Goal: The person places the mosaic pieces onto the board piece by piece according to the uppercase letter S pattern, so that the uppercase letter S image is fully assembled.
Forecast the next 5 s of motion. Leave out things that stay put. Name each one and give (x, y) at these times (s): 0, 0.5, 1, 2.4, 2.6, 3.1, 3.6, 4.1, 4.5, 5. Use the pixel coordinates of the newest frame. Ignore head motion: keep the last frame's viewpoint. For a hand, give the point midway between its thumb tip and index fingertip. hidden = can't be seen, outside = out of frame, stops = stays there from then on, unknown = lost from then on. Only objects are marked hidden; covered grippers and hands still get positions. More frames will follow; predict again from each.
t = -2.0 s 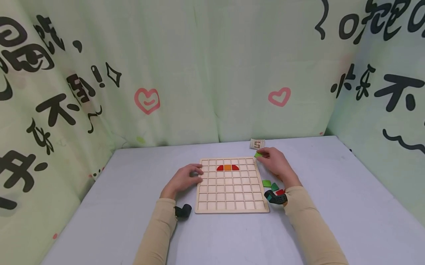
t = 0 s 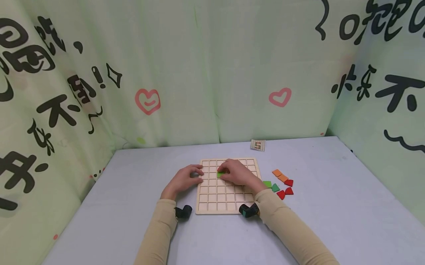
dark green quarter-circle tile: (276, 188) (276, 188) (276, 188) (275, 187) (275, 187) (275, 186) (271, 180) (243, 180) (226, 181) (221, 181)
right hand: (225, 173) (227, 173) (249, 172) (280, 188) (279, 187) (280, 186) (276, 181) (248, 180) (231, 182) (226, 181)

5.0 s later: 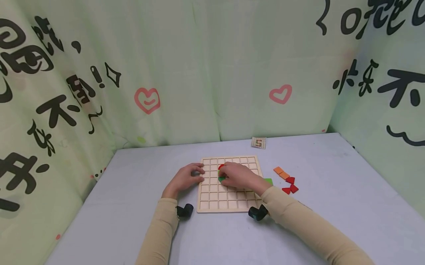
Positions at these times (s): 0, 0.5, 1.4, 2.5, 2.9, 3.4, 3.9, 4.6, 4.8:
orange square tile: (278, 171) (278, 171) (278, 171) (277, 170) (276, 170) (275, 170) (274, 170) (264, 167) (257, 170)
right hand: (227, 180) (227, 180) (231, 176) (279, 165) (281, 170) (278, 169) (278, 169) (268, 166) (261, 170)

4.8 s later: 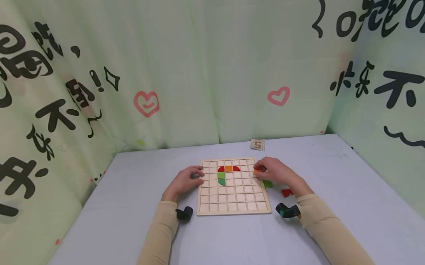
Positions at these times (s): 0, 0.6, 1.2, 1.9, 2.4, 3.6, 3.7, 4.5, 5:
orange square tile: (256, 172) (237, 181) (230, 181) stops
right hand: (260, 171) (242, 180) (234, 180) (233, 180) (234, 180) (281, 168) (283, 170) (293, 181) (293, 175)

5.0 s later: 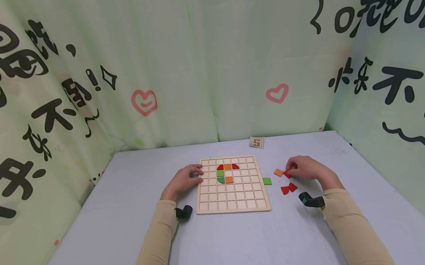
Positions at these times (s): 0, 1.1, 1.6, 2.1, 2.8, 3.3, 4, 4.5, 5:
red quarter-circle tile: (288, 174) (283, 172) (281, 170) (280, 169) (261, 172) (239, 177) (237, 179) stops
right hand: (292, 173) (288, 167) (285, 171) (283, 171) (263, 173) (244, 179) (241, 178) stops

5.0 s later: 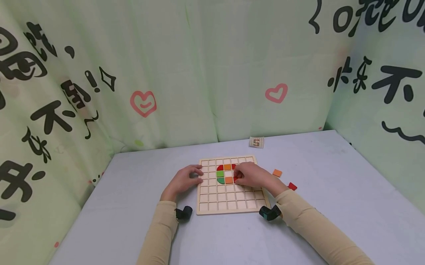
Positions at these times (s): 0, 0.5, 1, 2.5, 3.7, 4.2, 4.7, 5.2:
light green square tile: (267, 181) (267, 181) (267, 181) (269, 180) (262, 178) (253, 182) (244, 186) (240, 186)
right hand: (240, 179) (251, 174) (271, 176) (272, 181) (266, 176) (258, 181) (247, 186) (244, 186)

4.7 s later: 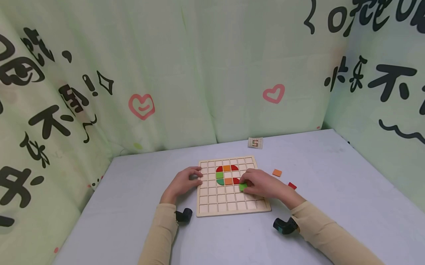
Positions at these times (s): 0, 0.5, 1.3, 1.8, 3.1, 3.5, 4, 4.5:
right hand: (246, 186) (243, 187) (244, 187) (243, 187) (283, 181) (293, 186) stops

